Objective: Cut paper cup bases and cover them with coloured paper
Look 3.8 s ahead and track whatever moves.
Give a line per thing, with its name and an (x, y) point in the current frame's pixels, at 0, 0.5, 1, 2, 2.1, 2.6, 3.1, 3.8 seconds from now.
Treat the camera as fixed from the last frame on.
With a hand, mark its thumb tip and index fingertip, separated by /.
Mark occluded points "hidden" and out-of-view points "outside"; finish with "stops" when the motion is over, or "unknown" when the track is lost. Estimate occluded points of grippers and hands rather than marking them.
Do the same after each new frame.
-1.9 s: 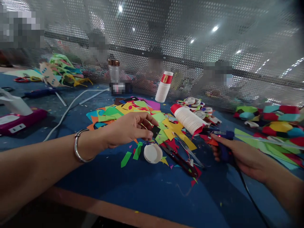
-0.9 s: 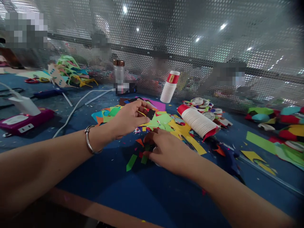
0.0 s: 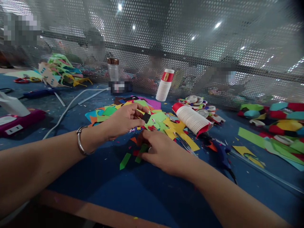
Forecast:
small black paper square: (146, 117) (149, 123) (149, 126) (151, 123) (150, 122) hidden hidden hidden
pointed green paper strip: (141, 154) (156, 129) (155, 130) (162, 121) (162, 120) stops
left hand: (147, 124)/(149, 114) (150, 128)/(150, 118) (152, 135)/(154, 125) (154, 127)/(152, 121) (155, 126)/(151, 119) (156, 127)/(152, 121) (157, 125)/(153, 125) (156, 124)/(153, 122)
right hand: (145, 152)/(141, 147) (158, 127)/(160, 128) (158, 126)/(159, 128) (159, 126)/(160, 123) (158, 127)/(159, 124) (155, 129)/(158, 132) stops

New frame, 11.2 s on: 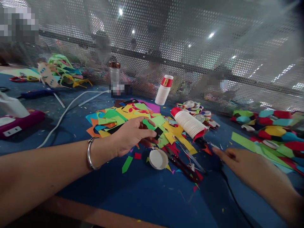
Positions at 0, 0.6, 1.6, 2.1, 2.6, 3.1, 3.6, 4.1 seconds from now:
small black paper square: (159, 132) (152, 124) (150, 124) (150, 124) (150, 124) (151, 126) (153, 129) (157, 136)
pointed green paper strip: (149, 125) (143, 118) (142, 118) (142, 118) (142, 119) (143, 120) (145, 122) (150, 127)
pointed green paper strip: (127, 164) (127, 164) (127, 164) (125, 166) (124, 168) (139, 158) (166, 146) (163, 147)
left hand: (158, 134)/(156, 127) (151, 125)/(148, 121) (150, 125)/(147, 124) (149, 125)/(147, 125) (149, 125)/(147, 125) (151, 127)/(149, 126) (153, 130)/(151, 126) (157, 138)/(156, 127)

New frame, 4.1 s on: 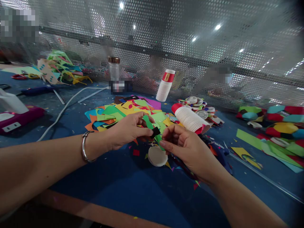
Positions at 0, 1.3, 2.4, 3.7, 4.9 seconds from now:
small black paper square: (156, 132) (160, 136) (160, 134) (166, 140) (174, 154)
pointed green paper strip: (148, 123) (152, 127) (152, 126) (155, 131) (164, 147)
pointed green paper strip: (160, 142) (162, 145) (163, 142) (175, 150) (183, 161)
left hand: (156, 133)/(155, 123) (159, 139)/(158, 126) (163, 138)/(159, 125) (168, 144)/(162, 137) (169, 172)/(158, 143)
right hand: (159, 144)/(164, 139) (158, 142)/(162, 139) (161, 139)/(163, 140) (188, 151)/(181, 153) (185, 159)/(185, 160)

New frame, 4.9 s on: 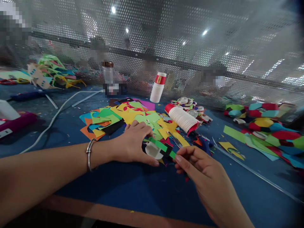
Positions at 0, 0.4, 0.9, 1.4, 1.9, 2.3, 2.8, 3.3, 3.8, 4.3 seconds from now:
small black paper square: (167, 151) (160, 156) (158, 159) (158, 156) (160, 154) (161, 154) (164, 151) (158, 154) (153, 156) (156, 161)
pointed green paper strip: (158, 144) (152, 150) (153, 154) (152, 151) (155, 149) (155, 150) (155, 145) (152, 148) (148, 150) (151, 154)
pointed green paper strip: (173, 155) (166, 159) (165, 164) (166, 161) (167, 160) (167, 161) (171, 157) (165, 159) (160, 162) (162, 172)
white paper cup base: (153, 150) (156, 153) (157, 155) (157, 153) (157, 153) (157, 153) (154, 152) (154, 158) (154, 155) (156, 161)
left hand: (162, 167)/(152, 141) (163, 172)/(155, 144) (165, 175)/(153, 146) (167, 174)/(153, 143) (166, 174)/(153, 143) (167, 174)/(154, 143) (163, 170)/(153, 143) (162, 178)/(150, 150) (161, 173)/(151, 146) (160, 180)/(157, 152)
right hand: (176, 154)/(176, 155) (170, 158)/(170, 160) (169, 160)/(169, 162) (173, 158)/(171, 163) (171, 158)/(171, 169) (172, 158)/(175, 173) (175, 157)/(175, 163) (171, 170)/(168, 167) (172, 169)/(169, 167) (173, 165)/(166, 158)

